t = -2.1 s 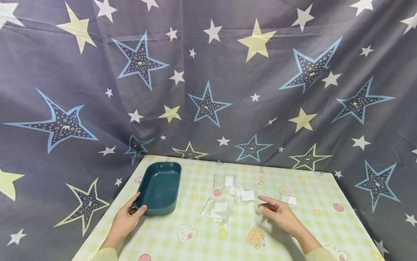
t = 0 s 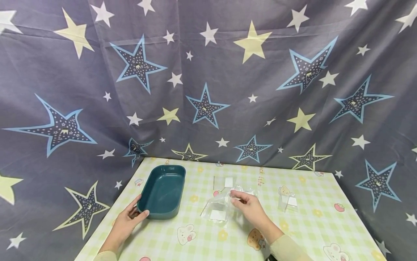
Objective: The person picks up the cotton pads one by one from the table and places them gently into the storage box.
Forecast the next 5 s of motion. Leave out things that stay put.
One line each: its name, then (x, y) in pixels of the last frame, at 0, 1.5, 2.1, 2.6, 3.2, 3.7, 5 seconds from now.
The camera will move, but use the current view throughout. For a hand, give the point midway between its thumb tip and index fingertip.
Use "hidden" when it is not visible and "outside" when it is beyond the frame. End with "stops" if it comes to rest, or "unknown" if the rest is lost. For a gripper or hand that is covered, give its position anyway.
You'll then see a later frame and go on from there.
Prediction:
cotton pad in clear bag: (220, 199) (191, 188) (173, 191) (170, 196) stops
right hand: (225, 194) (196, 184) (177, 190) (171, 196) (167, 197) (168, 199) (185, 195)

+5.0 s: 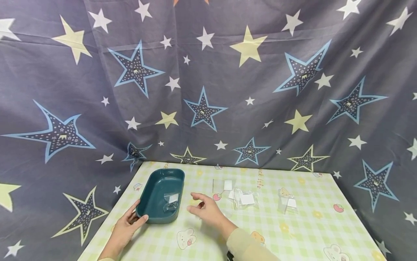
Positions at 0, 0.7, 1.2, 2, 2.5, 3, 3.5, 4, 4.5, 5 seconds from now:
right hand: (184, 198) (209, 195) (230, 192) (246, 193) (245, 196) (245, 197) (246, 198) (247, 198) (248, 198) (251, 193)

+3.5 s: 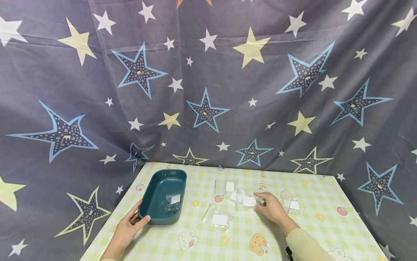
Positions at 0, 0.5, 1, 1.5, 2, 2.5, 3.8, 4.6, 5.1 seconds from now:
cotton pad in clear bag: (248, 201) (248, 201) (249, 201) (251, 198) (252, 191) (248, 184) (211, 184) (178, 195) (170, 198)
right hand: (248, 199) (249, 200) (250, 199) (253, 194) (254, 187) (250, 180) (213, 180) (181, 192) (172, 196)

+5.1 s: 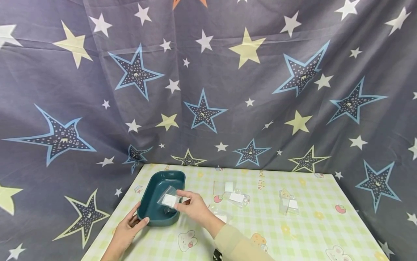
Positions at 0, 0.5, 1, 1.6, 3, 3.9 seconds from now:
right hand: (171, 198) (165, 202) (162, 207) (163, 209) (163, 211) (197, 206)

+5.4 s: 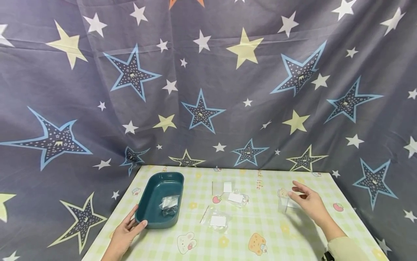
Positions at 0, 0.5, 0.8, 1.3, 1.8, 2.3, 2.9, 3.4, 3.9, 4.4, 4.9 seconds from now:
right hand: (284, 185) (294, 187) (292, 189) (285, 192) (283, 194) (282, 196) stops

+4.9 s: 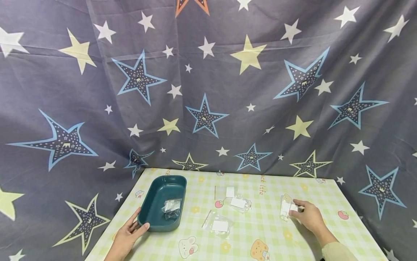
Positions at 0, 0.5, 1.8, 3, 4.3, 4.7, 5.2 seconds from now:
cotton pad in clear bag: (287, 208) (285, 205) (270, 200) (256, 199) (231, 195) (218, 197) (201, 198)
right hand: (285, 204) (283, 200) (267, 194) (252, 193) (227, 190) (216, 191) (200, 192)

